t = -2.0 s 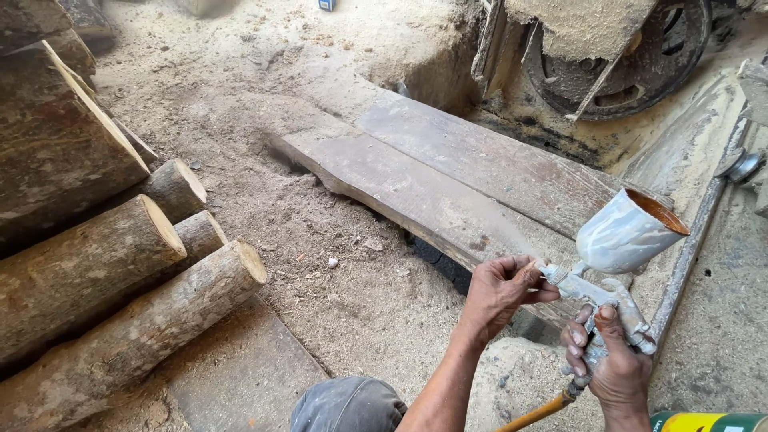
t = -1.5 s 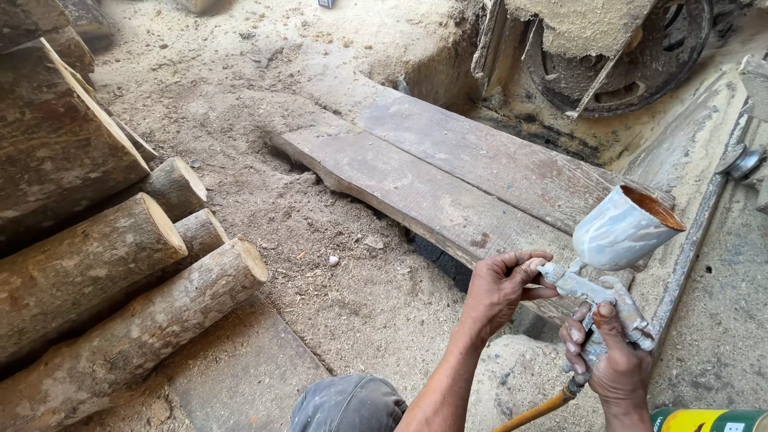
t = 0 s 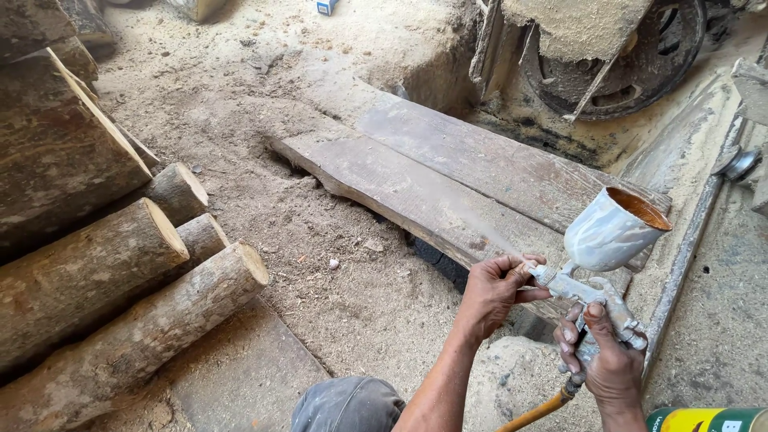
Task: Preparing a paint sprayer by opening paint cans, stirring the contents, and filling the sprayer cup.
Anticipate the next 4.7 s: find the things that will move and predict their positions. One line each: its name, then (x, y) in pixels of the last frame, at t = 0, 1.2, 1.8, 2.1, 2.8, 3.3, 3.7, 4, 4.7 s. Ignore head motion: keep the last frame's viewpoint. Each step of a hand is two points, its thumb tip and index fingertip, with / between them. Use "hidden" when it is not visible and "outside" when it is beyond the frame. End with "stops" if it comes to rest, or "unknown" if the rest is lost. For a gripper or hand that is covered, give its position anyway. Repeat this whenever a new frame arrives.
gray paint spray gun with cup and orange hose: (595, 270) (604, 273) (611, 275) (611, 275) (615, 261) (614, 242) (627, 247) (632, 259) (625, 262)
left hand: (532, 267)/(540, 263) (525, 264)/(538, 262) (545, 280)/(555, 271) (546, 282)/(556, 272) (545, 267)/(549, 256) (534, 242)/(538, 243) (536, 241)/(538, 210) (549, 252)/(544, 225) (556, 255)/(548, 233)
right hand: (593, 305)/(575, 314) (601, 304)/(579, 310) (627, 311)/(610, 312) (624, 308)/(597, 311) (613, 294)/(594, 291) (567, 294)/(559, 301) (576, 294)/(571, 281) (582, 298)/(566, 306) (576, 303)/(564, 302)

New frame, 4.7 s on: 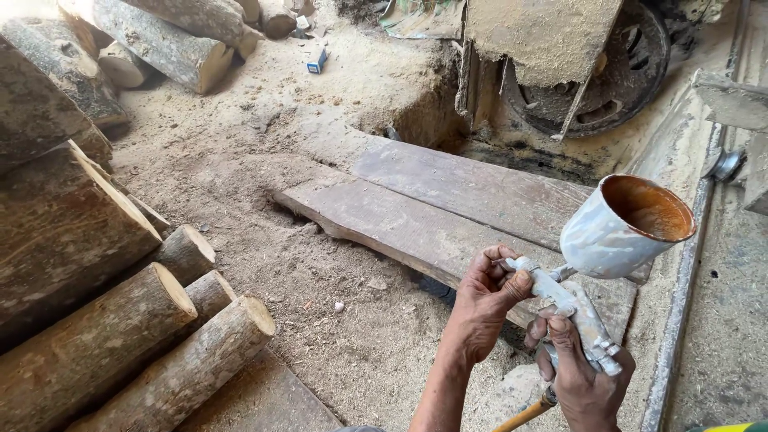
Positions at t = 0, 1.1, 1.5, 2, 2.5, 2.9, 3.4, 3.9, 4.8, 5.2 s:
gray paint spray gun with cup and orange hose: (590, 276) (589, 277) (591, 276) (592, 277) (605, 285) (646, 296) (647, 306) (621, 290) (620, 292) (580, 275)
left hand: (526, 278)/(518, 258) (529, 280)/(519, 258) (530, 281)/(520, 269) (532, 280)/(518, 258) (571, 309)/(560, 278) (598, 342)/(608, 313) (600, 348)/(617, 329) (570, 312)/(579, 300) (567, 316)/(574, 301) (512, 280)/(532, 275)
right hand: (554, 321)/(544, 322) (562, 318)/(548, 326) (562, 318)/(548, 328) (567, 317)/(551, 329) (625, 334)/(604, 305) (689, 344)/(632, 324) (694, 344)/(635, 349) (660, 332)/(611, 314) (650, 336)/(618, 320) (582, 322)/(561, 309)

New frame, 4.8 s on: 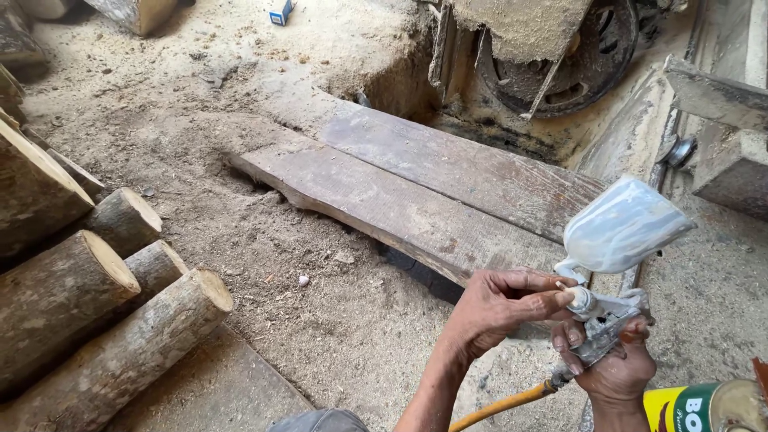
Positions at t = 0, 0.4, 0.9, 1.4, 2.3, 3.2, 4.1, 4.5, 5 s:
gray paint spray gun with cup and orange hose: (607, 276) (567, 258) (547, 257) (535, 253) (537, 255) (544, 255) stops
left hand: (555, 300)/(562, 284) (497, 261)/(516, 256) (479, 260)/(497, 250) (473, 259)/(489, 255) (475, 261)/(494, 250) (479, 264)/(501, 251) stops
right hand: (630, 320)/(600, 304) (566, 305)/(545, 291) (541, 306)/(530, 301) (526, 297)/(516, 320) (533, 296)/(523, 317) (542, 296)/(530, 318) stops

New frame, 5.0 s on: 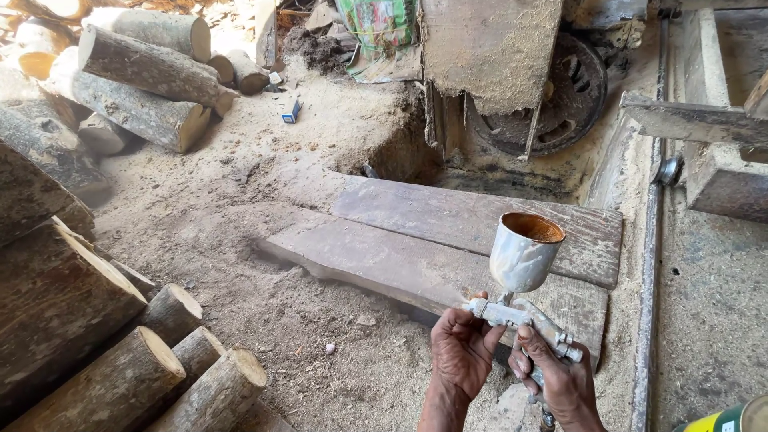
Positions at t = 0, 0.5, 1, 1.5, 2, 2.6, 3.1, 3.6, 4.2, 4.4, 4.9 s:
gray paint spray gun with cup and orange hose: (518, 295) (515, 296) (525, 297) (510, 344) (537, 373) (539, 382) (539, 375) (513, 306) (549, 302) (560, 304) (603, 338)
left hand: (462, 312)/(480, 297) (465, 314)/(481, 294) (466, 311)/(479, 299) (461, 307)/(472, 309) (482, 313)/(493, 316) (476, 311)/(484, 323) (477, 311)/(486, 321) (533, 353)/(516, 340) (566, 333)/(549, 339) (573, 343)/(556, 348) (623, 386)/(601, 368)
right hand: (522, 331)/(518, 357) (498, 345)/(497, 340) (506, 344)/(500, 344) (472, 381)/(487, 349) (483, 394)/(504, 367) (488, 393)/(504, 363) (489, 393)/(505, 361) (487, 362)/(512, 342) outside outside outside

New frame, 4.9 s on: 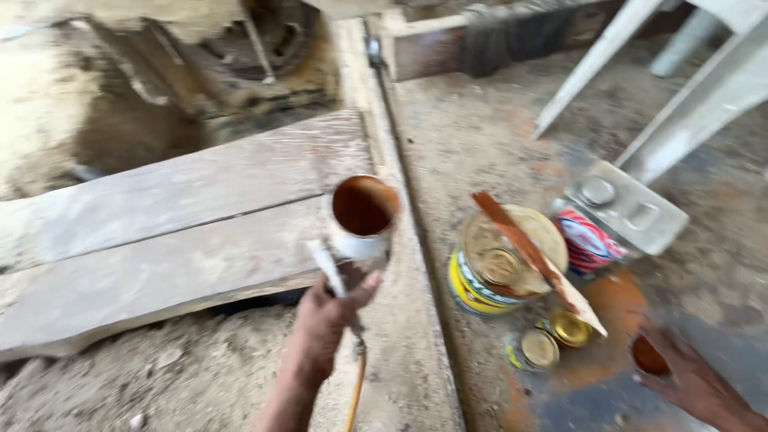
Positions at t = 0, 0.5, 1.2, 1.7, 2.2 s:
gray paint spray gun with cup and orange hose: (353, 247) (374, 259) (411, 262) (427, 276) (442, 293)
round paint-stained sprayer cup lid: (650, 355) (641, 364) (491, 245) (439, 265) (451, 294)
left hand: (375, 285)/(368, 271) (387, 299)/(370, 273) (425, 307)/(395, 276) (438, 322)/(417, 298) (441, 323)/(431, 311)
right hand: (636, 378)/(640, 328) (640, 363)/(624, 338) (521, 284)/(539, 232) (465, 309)/(487, 261) (477, 308)/(438, 268)

